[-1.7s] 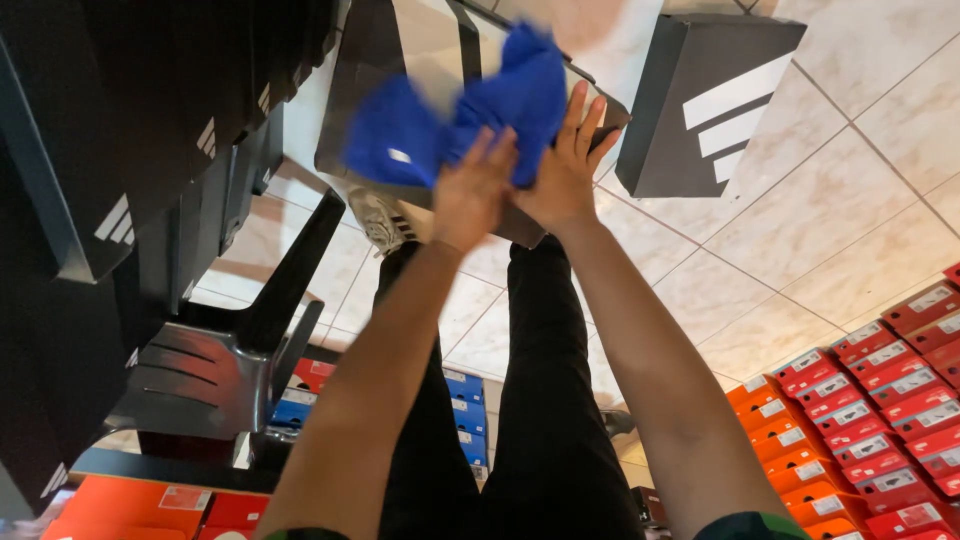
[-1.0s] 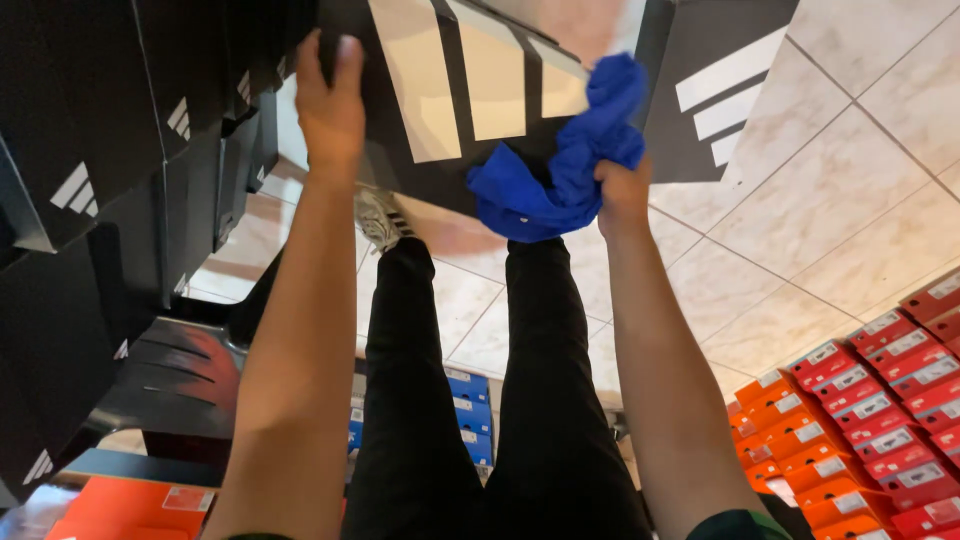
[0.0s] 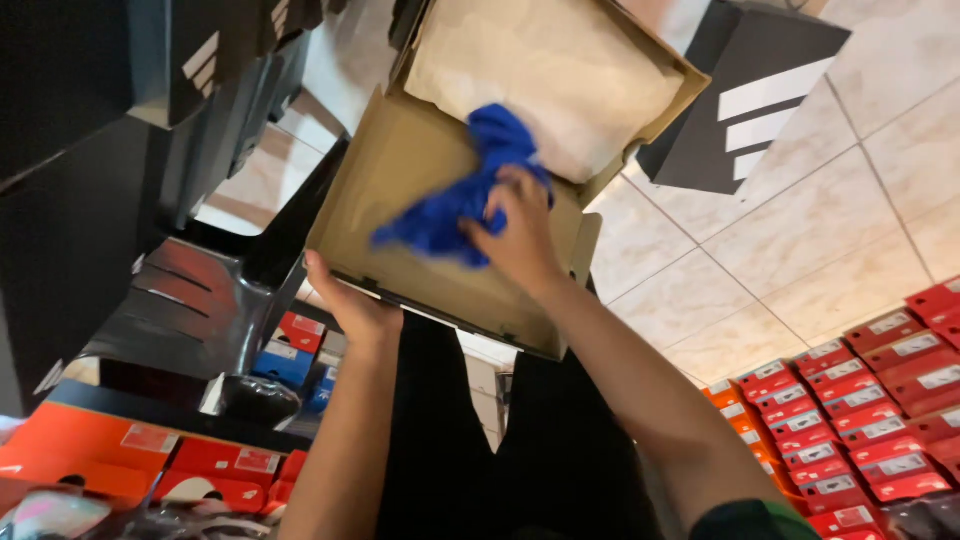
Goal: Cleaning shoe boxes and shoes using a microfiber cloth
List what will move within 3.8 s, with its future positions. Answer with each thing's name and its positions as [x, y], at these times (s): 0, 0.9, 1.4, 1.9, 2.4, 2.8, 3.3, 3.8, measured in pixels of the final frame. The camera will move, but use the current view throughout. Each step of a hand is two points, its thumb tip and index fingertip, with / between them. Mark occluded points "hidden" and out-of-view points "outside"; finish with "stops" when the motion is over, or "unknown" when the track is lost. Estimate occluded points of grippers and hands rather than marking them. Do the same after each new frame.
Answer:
blue microfiber cloth: [465, 202] [482, 248] [619, 243] [609, 221] [691, 528] outside outside outside
black shoe box with white stripes: [495, 165] [505, 171] [550, 83] [554, 108] [677, 347] [790, 445] [914, 438] outside
left hand: [299, 243]/[329, 224] [303, 239]/[332, 209] [482, 26]/outside [506, 64]/[484, 11] [744, 415]/[677, 286] outside outside outside
right hand: [456, 228]/[491, 212] [519, 302]/[516, 258] [629, 222]/[637, 180] [616, 209]/[629, 182] outside/[740, 470] outside outside/[871, 518] outside/[958, 467]

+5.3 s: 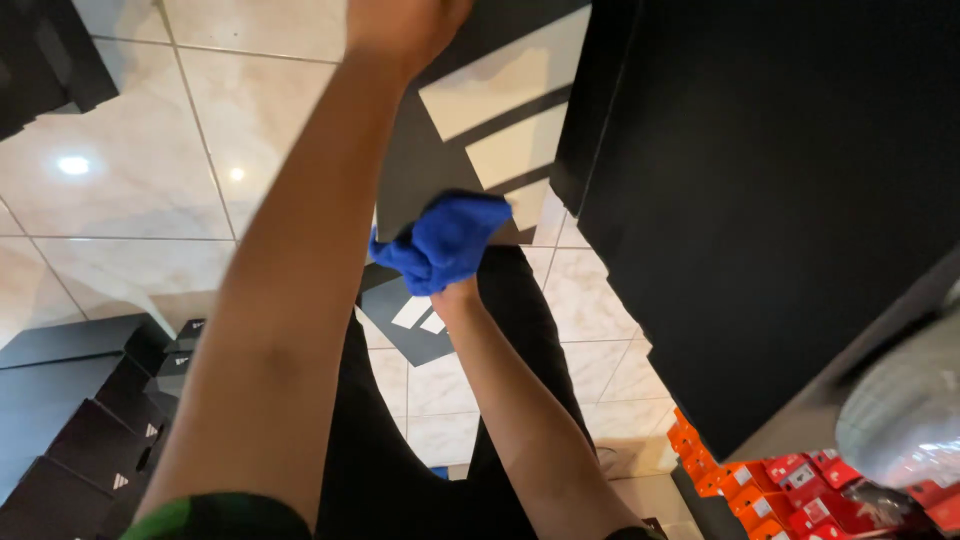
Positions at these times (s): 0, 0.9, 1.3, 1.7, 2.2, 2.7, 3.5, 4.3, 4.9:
blue microfiber cloth: [442, 243] [432, 302] outside outside outside outside outside [289, 517] [289, 410]
black shoe box with white stripes: [480, 127] [489, 87] [489, 87] [489, 87] [489, 87] [489, 87] [489, 87] hidden hidden
right hand: [421, 250]/[453, 259] [407, 273]/[398, 273] outside unknown

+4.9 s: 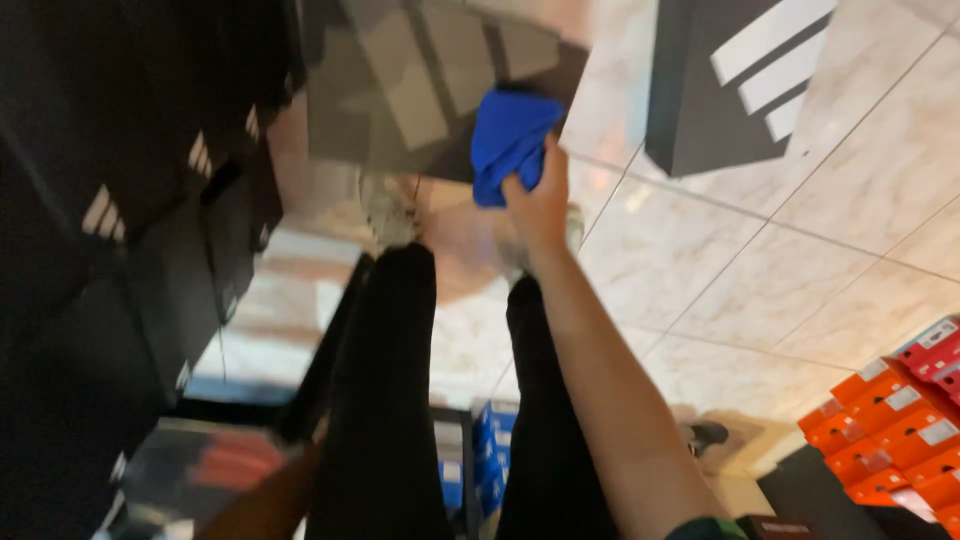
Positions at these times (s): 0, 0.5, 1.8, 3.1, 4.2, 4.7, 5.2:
blue microfiber cloth: [510, 143] [504, 148] [431, 105] [453, 51] [562, 164] [399, 155] [441, 146]
dark gray shoe box with gray stripes: [435, 90] [435, 90] [453, 68] [470, 72] [486, 67] [475, 65] [436, 99]
black plastic chair: [218, 465] [297, 461] [455, 411] hidden hidden hidden hidden
left hand: [315, 378]/[324, 346] [339, 410]/[346, 373] [419, 128]/[384, 53] [362, 88]/[331, 83] [381, 71]/[354, 60] [371, 77]/[343, 67] [440, 120]/[424, 53]
right hand: [508, 176]/[543, 133] [502, 176]/[530, 136] [452, 152]/[428, 111] outside [612, 132]/[602, 130] [397, 145]/[402, 153] [460, 92]/[444, 63]

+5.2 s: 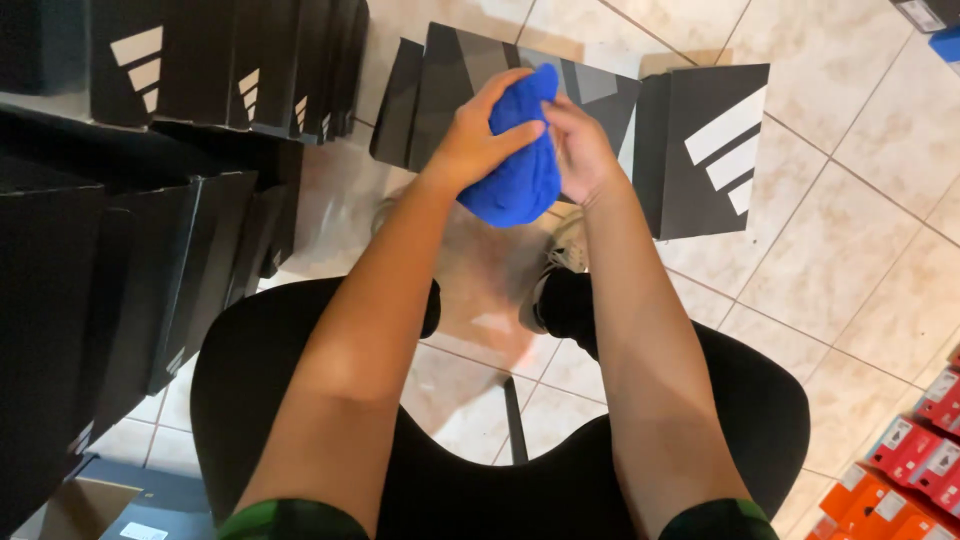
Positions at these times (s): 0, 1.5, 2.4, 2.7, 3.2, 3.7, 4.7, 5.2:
blue microfiber cloth: [518, 158] [424, 167] [556, 216] [601, 208] [371, 45] [405, 195] [428, 243] [410, 188]
dark gray shoe box with gray stripes: [525, 112] [545, 155] [531, 190] [540, 195] [538, 131] [515, 141] [641, 208] [602, 136]
left hand: [526, 129]/[521, 76] [421, 142]/[445, 102] [561, 255]/[579, 223] [594, 228]/[616, 209] [411, 36]/[401, 5] [451, 167]/[400, 133] [505, 181]/[460, 137] [450, 117]/[412, 118]
right hand: [545, 110]/[528, 93] [698, 219]/[677, 203] [642, 288]/[640, 234] [649, 292]/[652, 237] [664, 163]/[682, 134] [586, 149]/[600, 160] [758, 243]/[723, 240] [719, 182]/[701, 184]

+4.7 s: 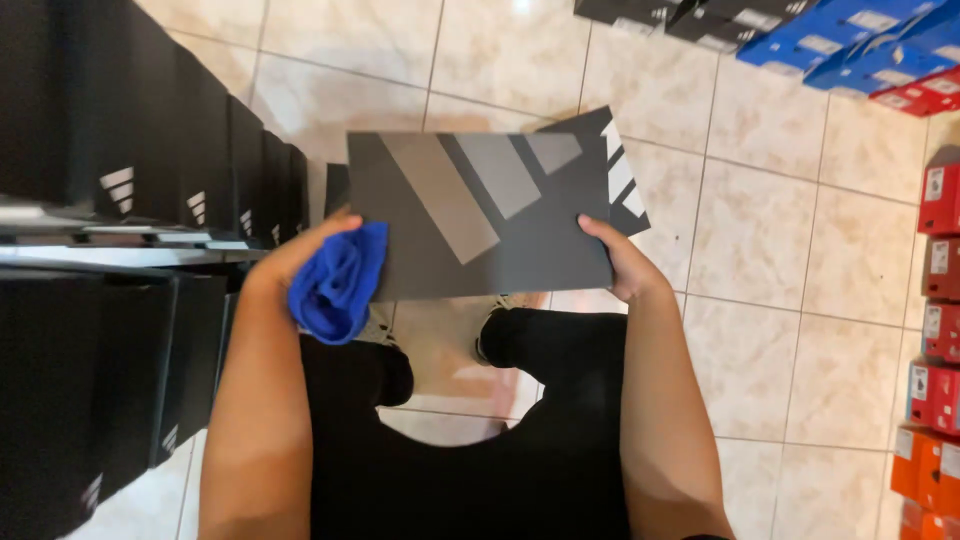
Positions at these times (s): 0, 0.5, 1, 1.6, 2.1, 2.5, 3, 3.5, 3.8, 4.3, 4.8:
blue microfiber cloth: [336, 282] [330, 258] [494, 22] outside outside outside outside outside outside outside [480, 162]
dark gray shoe box with gray stripes: [480, 213] [456, 181] [813, 40] outside outside outside outside outside outside outside hidden
left hand: [363, 217]/[349, 208] [343, 199]/[328, 213] outside outside outside outside outside outside outside outside [451, 76]/[473, 105]
right hand: [582, 214]/[586, 228] [549, 185]/[557, 195] [902, 193]/[815, 208] outside/[794, 2] outside outside outside outside outside outside [490, 257]/[482, 220]

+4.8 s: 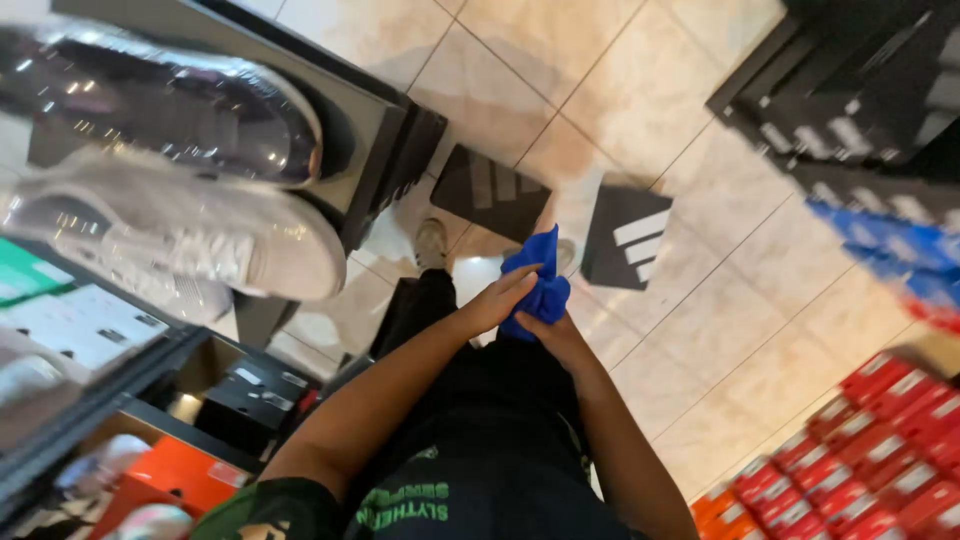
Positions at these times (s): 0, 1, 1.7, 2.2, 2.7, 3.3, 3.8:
blue microfiber cloth: [535, 285] [521, 236] [589, 292] [541, 479] [411, 490] [469, 400] [514, 416]
dark gray shoe box with gray stripes: [489, 192] [477, 219] [536, 224] [471, 385] [479, 390] [467, 396] [468, 402]
right hand: [517, 319]/[526, 291] [537, 242]/[533, 243] [601, 296]/[612, 290] [553, 484]/[579, 475] [410, 503]/[415, 464] [459, 394]/[474, 388] [507, 405]/[517, 406]

